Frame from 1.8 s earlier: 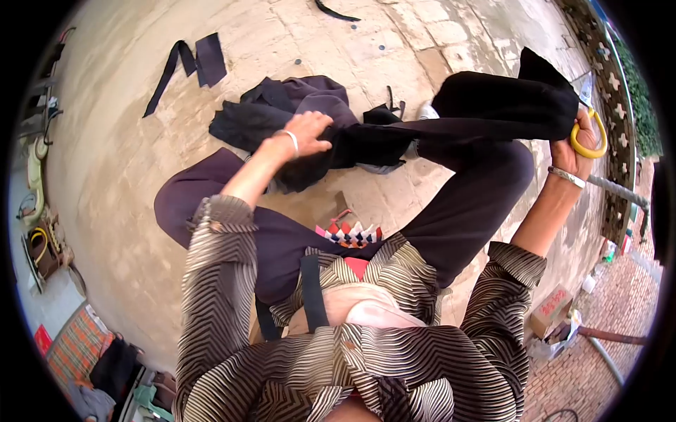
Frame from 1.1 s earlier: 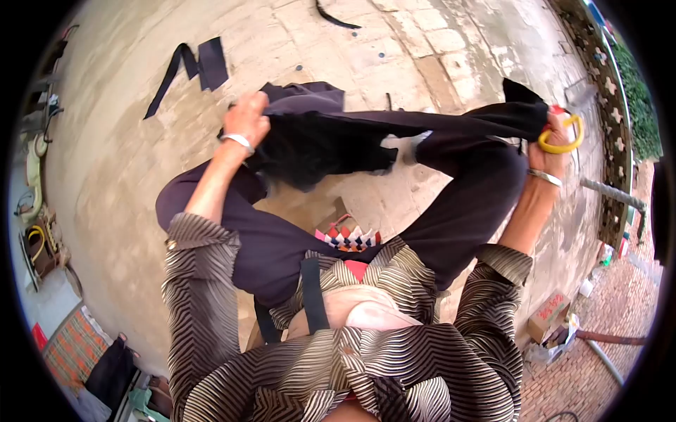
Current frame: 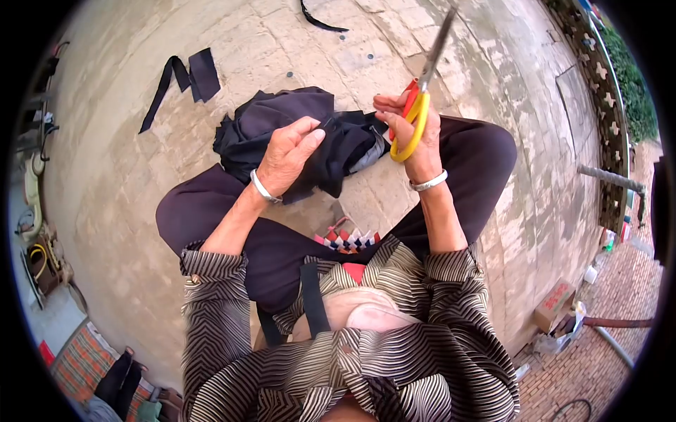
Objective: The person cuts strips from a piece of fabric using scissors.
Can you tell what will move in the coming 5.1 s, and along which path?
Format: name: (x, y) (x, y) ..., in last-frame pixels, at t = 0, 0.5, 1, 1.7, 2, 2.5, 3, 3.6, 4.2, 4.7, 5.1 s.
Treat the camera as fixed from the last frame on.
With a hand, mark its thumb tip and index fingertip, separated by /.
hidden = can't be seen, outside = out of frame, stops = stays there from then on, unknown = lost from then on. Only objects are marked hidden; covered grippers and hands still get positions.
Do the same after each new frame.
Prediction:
scissors with red and yellow handles: (418, 100) (376, 119) (390, 116) (384, 117) (393, 116) (399, 115) (384, 123) (489, 139) (481, 81) (514, 84) (566, 104)
large dark fabric garment: (301, 139) (296, 141) (299, 140) (291, 143) (296, 143) (287, 137) (282, 134) (300, 158) (285, 145) (277, 149) (295, 141)
thin black fabric strip: hidden (334, 121) (340, 135) (333, 139) (309, 124) (303, 122) (294, 151) (183, 189) (155, 197) hidden hidden
left hand: (322, 135)/(324, 134) (316, 141)/(326, 136) (320, 145)/(327, 145) (316, 139)/(324, 127) (303, 123)/(318, 122) (298, 118)/(315, 132) (288, 149)/(291, 180) (154, 181)/(162, 201) (96, 214)/(97, 218) (201, 154)/(195, 133) (304, 149)/(303, 135)
right hand: (387, 113)/(395, 98) (354, 144)/(362, 130) (358, 138)/(368, 129) (358, 140)/(364, 131) (363, 130)/(371, 122) (373, 118)/(380, 110) (359, 147)/(361, 128) (470, 140)/(475, 130) (462, 89)/(470, 84) (499, 89)/(494, 84) (555, 114)/(552, 103)

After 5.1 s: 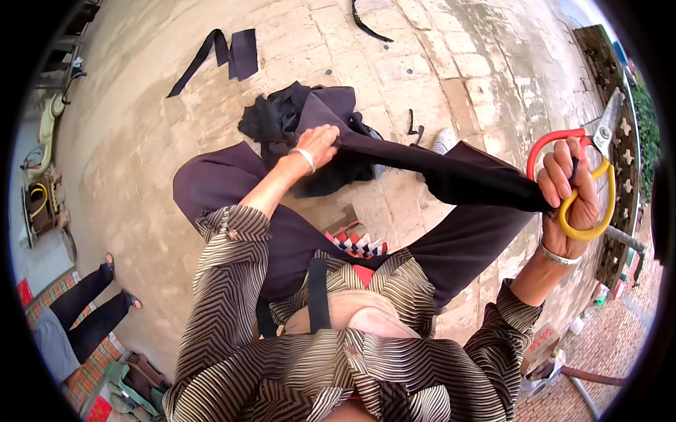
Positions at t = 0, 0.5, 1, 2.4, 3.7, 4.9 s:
scissors with red and yellow handles: (589, 155) (565, 136) (466, 144) (417, 156) (417, 136) (448, 129)
left hand: (333, 147)/(335, 133) (316, 141)/(312, 151) (318, 139)/(316, 137) (358, 184)/(364, 187) (373, 194)/(374, 206) (353, 188)/(349, 187)
right hand: (579, 162)/(577, 152) (541, 134)/(548, 129) (443, 146)/(445, 145) (393, 155)/(401, 155) (405, 134)/(403, 136) (428, 127)/(435, 132)

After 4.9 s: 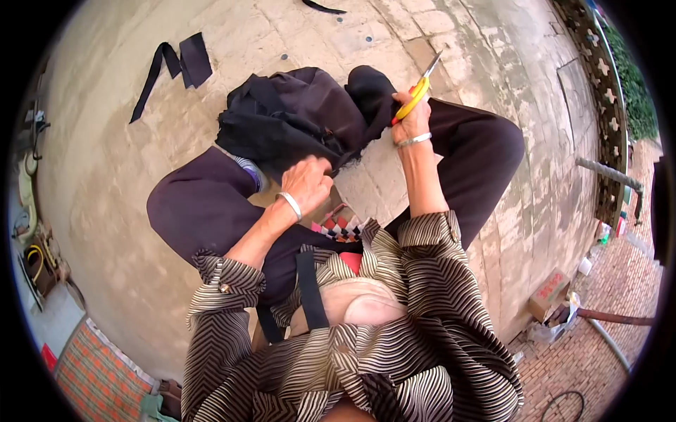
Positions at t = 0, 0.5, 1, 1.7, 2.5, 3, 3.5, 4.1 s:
scissors with red and yellow handles: (418, 91) (402, 111) (370, 146) (369, 110) (448, 140) (419, 182) (429, 180) (422, 196)
large dark fabric garment: (301, 118) (294, 115) (299, 125) (299, 125) (304, 123) (304, 139) (314, 144) (307, 138)
left hand: (327, 173)/(324, 173) (322, 120)/(353, 130) (268, 113)/(274, 117) (246, 110)/(267, 100) (245, 108)/(227, 117) (267, 114)/(259, 109) (283, 128)/(296, 127) (323, 148)/(328, 148)
right hand: (396, 93)/(404, 97) (369, 114)/(382, 113) (349, 164)/(358, 156) (357, 121)/(361, 116) (421, 155)/(431, 138) (385, 206)/(396, 191) (395, 201)/(408, 186) (389, 221)/(402, 207)

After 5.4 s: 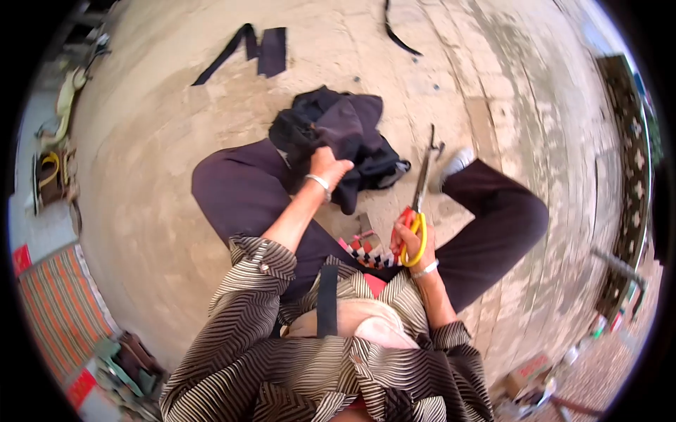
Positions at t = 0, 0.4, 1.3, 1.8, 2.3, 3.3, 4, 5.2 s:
scissors with red and yellow handles: (415, 219) (411, 220) (412, 195) (403, 172) (400, 170) (388, 185) (344, 148) (348, 114)
large dark fabric garment: (336, 139) (341, 138) (355, 113) (358, 114) (347, 114) (328, 108) (337, 148) (337, 148)
left hand: (351, 164)/(340, 154) (357, 169)/(345, 162) (344, 181)/(345, 170) (346, 196)/(346, 184) (336, 204)/(335, 193) (284, 168)/(287, 169) (210, 175)/(194, 167) (215, 150)/(209, 142)
right hand: (399, 224)/(398, 226) (396, 223)/(395, 226) (399, 191)/(401, 194) (389, 168)/(391, 174) (387, 165)/(389, 173) (370, 176)/(384, 188) (354, 156)/(358, 142) (364, 115)/(361, 106)

